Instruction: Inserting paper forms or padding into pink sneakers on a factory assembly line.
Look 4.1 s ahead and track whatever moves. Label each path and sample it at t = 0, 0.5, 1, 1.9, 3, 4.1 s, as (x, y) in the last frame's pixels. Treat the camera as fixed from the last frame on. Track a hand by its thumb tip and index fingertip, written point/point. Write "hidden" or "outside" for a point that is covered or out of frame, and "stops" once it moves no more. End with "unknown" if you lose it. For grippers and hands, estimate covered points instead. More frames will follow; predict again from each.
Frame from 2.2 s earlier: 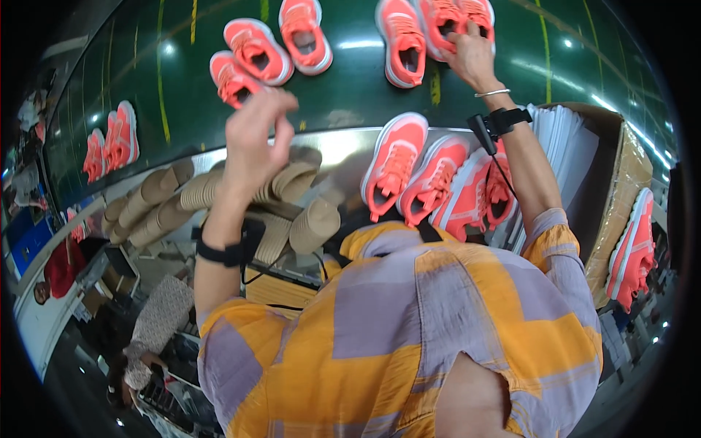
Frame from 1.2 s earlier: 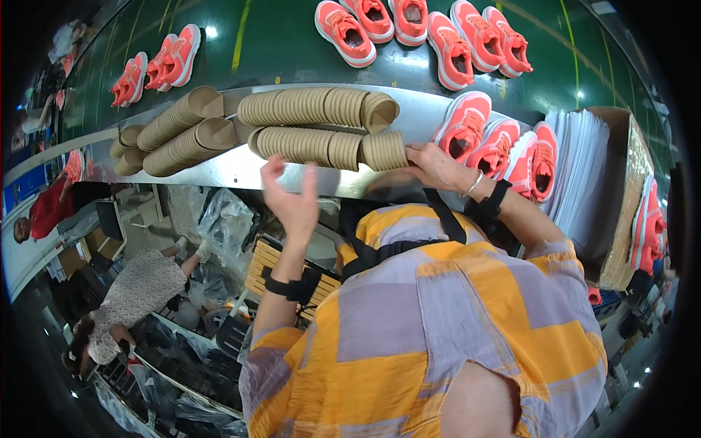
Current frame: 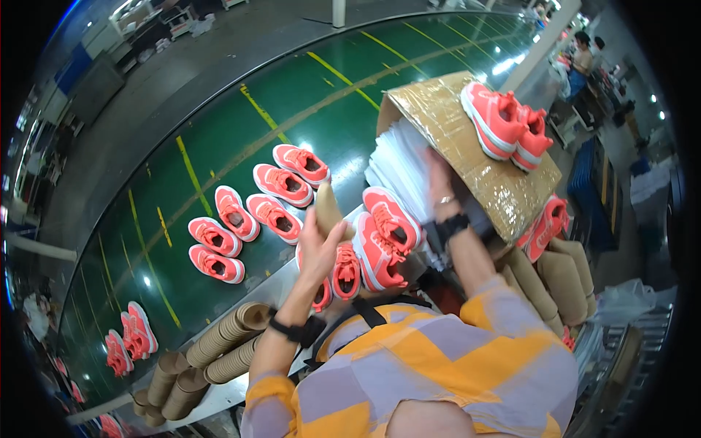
pink sneaker: (302, 164) (302, 164) (302, 164) (308, 155) (314, 137) (314, 137)
stack of brown paper forms: (233, 361) (233, 361) (233, 361) (233, 361) (226, 354) (191, 366)
brown paper toe form: (330, 211) (323, 184) (315, 152) hidden hidden hidden
brown paper toe form: hidden hidden hidden hidden (268, 335) (292, 281)
white tissue paper sheet: (407, 164) (327, 142) (308, 151) hidden hidden hidden
left hand: (349, 224)/(338, 204) (370, 243)/(368, 199) (339, 160)/(337, 144) (311, 152)/(305, 149) (247, 337)/(237, 308) (286, 301)/(290, 260)
right hand: (435, 150)/(430, 146) (334, 157)/(329, 111) (318, 166)/(316, 140) (321, 165)/(315, 143) (266, 297)/(265, 293) (311, 230)/(321, 234)

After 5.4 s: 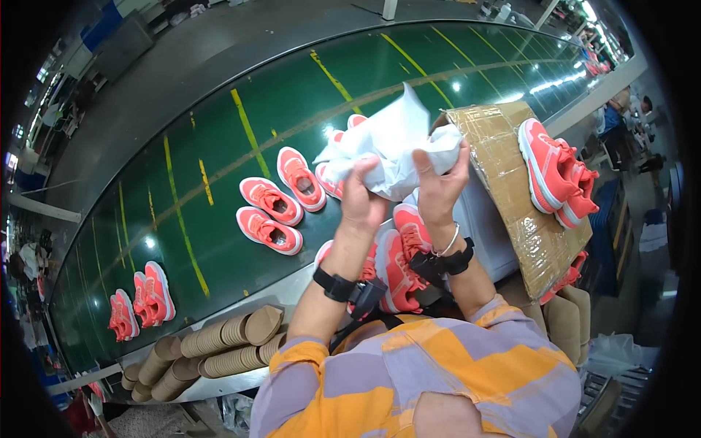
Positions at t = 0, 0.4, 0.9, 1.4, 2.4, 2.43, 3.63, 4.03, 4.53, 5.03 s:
pink sneaker: (336, 139) (336, 139) (343, 145) (330, 138) (335, 142) (336, 142) (409, 123) stops
pink sneaker: (330, 181) (330, 181) (330, 181) (330, 181) (330, 181) (330, 181) (311, 171) (354, 166) stops
pink sneaker: (269, 230) (269, 230) (269, 230) (269, 230) (269, 230) (269, 230) (285, 233) (315, 220) stops
brown paper toe form: (386, 175) (389, 163) (390, 166) (373, 160) (356, 153) (358, 153) hidden hidden hidden hidden
brown paper toe form: hidden hidden hidden hidden hidden hidden hidden (338, 342) (340, 321) (397, 320)
white tissue paper sheet: (389, 148) (387, 159) (389, 165) (373, 159) (356, 151) (357, 152) hidden hidden hidden hidden
white tissue paper sheet: hidden hidden hidden hidden hidden hidden hidden hidden (485, 218) (462, 193)
left hand: (383, 164)/(383, 146) (398, 175)/(389, 153) (359, 163)/(348, 142) (350, 151)/(346, 140) (351, 143)/(348, 143) (350, 142)/(347, 142) (279, 237)/(281, 213) (289, 338)/(279, 317) (331, 349)/(313, 319) (394, 313)/(394, 293)
right hand: (394, 158)/(429, 133) (385, 151)/(398, 123) (399, 183)/(402, 153) (386, 170)/(384, 142) (354, 157)/(357, 141) (355, 157)/(357, 143) (317, 197)/(312, 174) (345, 297)/(337, 288) (356, 307)/(353, 307) (470, 170)/(472, 160)

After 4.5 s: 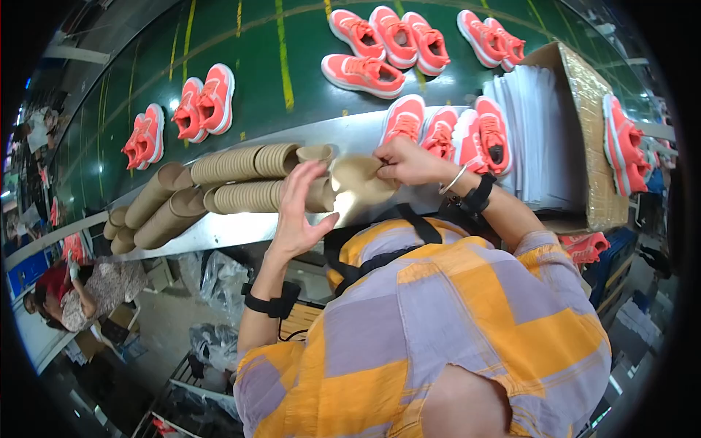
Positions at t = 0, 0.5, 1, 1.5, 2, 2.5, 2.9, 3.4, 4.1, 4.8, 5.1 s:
pink sneaker: (425, 43) (425, 43) (425, 43) (425, 43) (425, 43) (433, 34) (431, 43) (435, 44) (484, 49) stops
stack of brown paper forms: (263, 197) (263, 197) (263, 197) (263, 197) (263, 197) (263, 197) (263, 197) (263, 197) (258, 175) hidden hidden
brown paper toe form: (361, 177) (444, 187) (473, 80) (540, 4) (506, 36) (483, 35) hidden hidden hidden hidden hidden
brown paper toe form: hidden hidden hidden hidden hidden hidden hidden hidden (319, 152) (339, 152) (349, 151)
white tissue paper sheet: (553, 137) (528, 112) (530, 92) (517, 7) (501, 40) (481, 39) hidden hidden hidden hidden hidden
left hand: (336, 214)/(330, 166) (432, 188)/(438, 166) (467, 111)/(459, 80) (482, 155)/(497, 123) (492, 68)/(497, 55) (452, 42)/(443, 23) (439, 39)/(437, 32) (440, 42)/(442, 35) (299, 182)/(300, 141) (329, 161)/(328, 141) (346, 151)/(353, 126)
right hand: (381, 176)/(377, 176) (540, 100)/(545, 93) (522, 82)/(512, 72) (496, 15)/outside (481, 49)/(490, 27) (476, 69)/(481, 46) (445, 58)/(448, 36) (444, 53)/(447, 39) (331, 156)/(328, 151) (330, 158)/(335, 151) (360, 166)/(364, 158)

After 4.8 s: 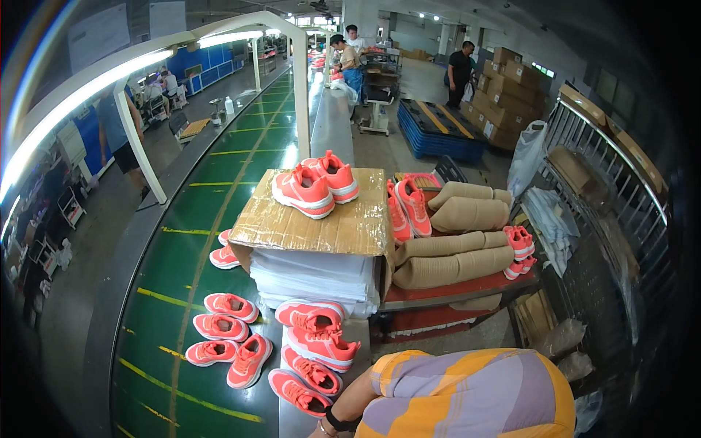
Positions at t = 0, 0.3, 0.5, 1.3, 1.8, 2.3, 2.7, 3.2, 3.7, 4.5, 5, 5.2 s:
pink sneaker: (212, 351) (212, 351) (212, 351) (212, 351) (212, 351) (212, 351) (212, 351) (212, 351) (212, 351) (218, 339) (208, 385) (208, 385)
pink sneaker: (250, 361) (250, 361) (250, 361) (250, 361) (250, 361) (250, 361) (250, 361) (250, 361) (257, 344) (242, 378) (213, 413) (220, 412)
brown paper toe form: outside outside outside (334, 415) (247, 311) (246, 321) (287, 424) (285, 390) (282, 415) (269, 419) (231, 424) (229, 412)
white tissue paper sheet: hidden hidden hidden (299, 270) (243, 304) (235, 323) (285, 425) (285, 390) (282, 415) (269, 419) (231, 424) (229, 412)
left hand: outside outside outside (345, 418)/(327, 401) (274, 324)/(253, 307) (251, 353)/(247, 337) (280, 399)/(264, 393) (287, 396)/(254, 389) (284, 420)/(258, 415) (273, 425)/(247, 418) (240, 430)/(218, 430) (240, 418)/(220, 418)
right hand: outside outside (309, 435)/(298, 432) (288, 238)/(286, 228) (243, 321)/(213, 287) (250, 344)/(242, 283) (295, 423)/(288, 415) (254, 378)/(241, 360) (262, 325)/(248, 314) (247, 369)/(243, 357) (254, 437)/(221, 412) (251, 420)/(222, 396)

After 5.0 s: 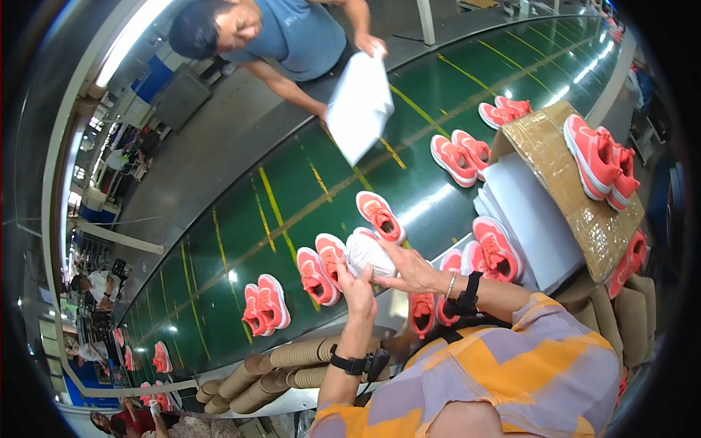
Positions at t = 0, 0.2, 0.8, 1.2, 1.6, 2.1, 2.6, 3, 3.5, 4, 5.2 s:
pink sneaker: (380, 217) (380, 217) (380, 217) (380, 217) (380, 217) (388, 208) (397, 206) stops
pink sneaker: (364, 235) (366, 238) (371, 243) (361, 241) (363, 236) (395, 221) stops
stack of brown paper forms: (310, 378) (310, 378) (310, 378) (310, 378) (310, 378) (310, 378) (319, 377) (327, 375) stops
brown paper toe form: (369, 256) (379, 247) (395, 264) hidden hidden hidden hidden hidden hidden hidden hidden
brown paper toe form: hidden hidden hidden hidden hidden hidden (369, 359) (374, 355) (441, 277) (450, 336) (454, 233)
white tissue paper sheet: (369, 256) (379, 247) (395, 264) (384, 252) hidden hidden hidden hidden hidden hidden hidden
white tissue paper sheet: hidden hidden hidden hidden hidden hidden hidden hidden (539, 224) (521, 202) (449, 234)
left hand: (369, 266)/(351, 250) (380, 258)/(364, 243) (383, 254)/(377, 250) (373, 241)/(371, 241) (379, 239)/(375, 241) (335, 273)/(329, 271) (380, 371)/(360, 353) (386, 362)/(362, 344) (395, 350)/(400, 323) (445, 343)/(448, 310) (433, 217)/(443, 197)
right hand: (376, 282)/(375, 242) (389, 268)/(390, 232) (404, 269)/(403, 245) (386, 263)/(384, 242) (385, 235)/(380, 229) (407, 230)/(405, 220) (384, 363)/(386, 353) (389, 362)/(390, 355) (454, 277)/(456, 276) (489, 214)/(489, 197) (458, 221)/(488, 177)

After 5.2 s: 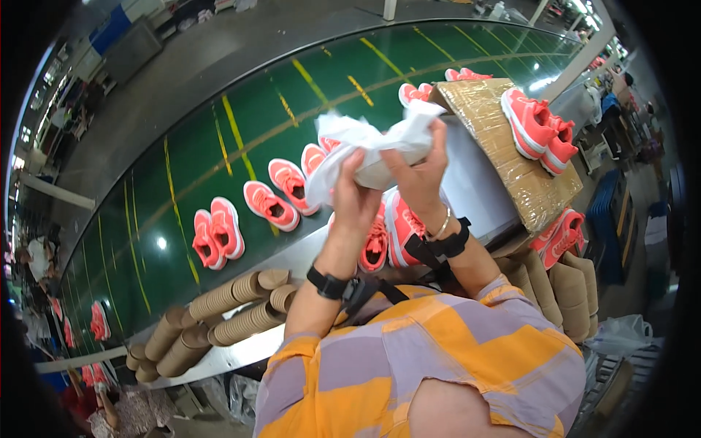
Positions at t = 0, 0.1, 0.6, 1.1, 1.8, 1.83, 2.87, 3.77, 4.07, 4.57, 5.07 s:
pink sneaker: (330, 140) (330, 140) (330, 140) (334, 152) (329, 149) (330, 149) (337, 151) (355, 130) stops
stack of brown paper forms: (250, 320) (250, 320) (250, 320) (250, 320) (250, 320) (250, 320) hidden (239, 331) stops
brown paper toe form: (378, 168) (370, 173) (367, 173) (362, 164) hidden hidden hidden hidden hidden hidden hidden
brown paper toe form: (274, 278) (274, 278) (274, 278) hidden hidden hidden hidden (254, 278) (291, 278) (370, 233) (373, 168)
white tissue paper sheet: (370, 148) (355, 147) (359, 168) (357, 154) hidden hidden hidden hidden hidden hidden hidden
white tissue paper sheet: hidden hidden hidden hidden hidden hidden hidden (452, 174) (452, 174) (446, 157) (383, 186)
left hand: (357, 153)/(368, 138) (360, 157)/(366, 133) (383, 193)/(372, 169) (334, 153)/(322, 140) (333, 149)/(330, 144) (333, 148)/(331, 143) (315, 151)/(312, 149) (295, 322)/(275, 305) (301, 289)/(297, 263) (368, 243)/(371, 228) (393, 205)/(398, 183)
right hand: (381, 150)/(414, 115) (383, 157)/(413, 122) (357, 166)/(356, 141) (375, 174)/(366, 150) (341, 158)/(343, 136) (341, 158)/(342, 133) (350, 150)/(347, 137) (285, 283)/(281, 277) (323, 263)/(317, 256) (455, 150)/(454, 146) (371, 169)/(369, 126)

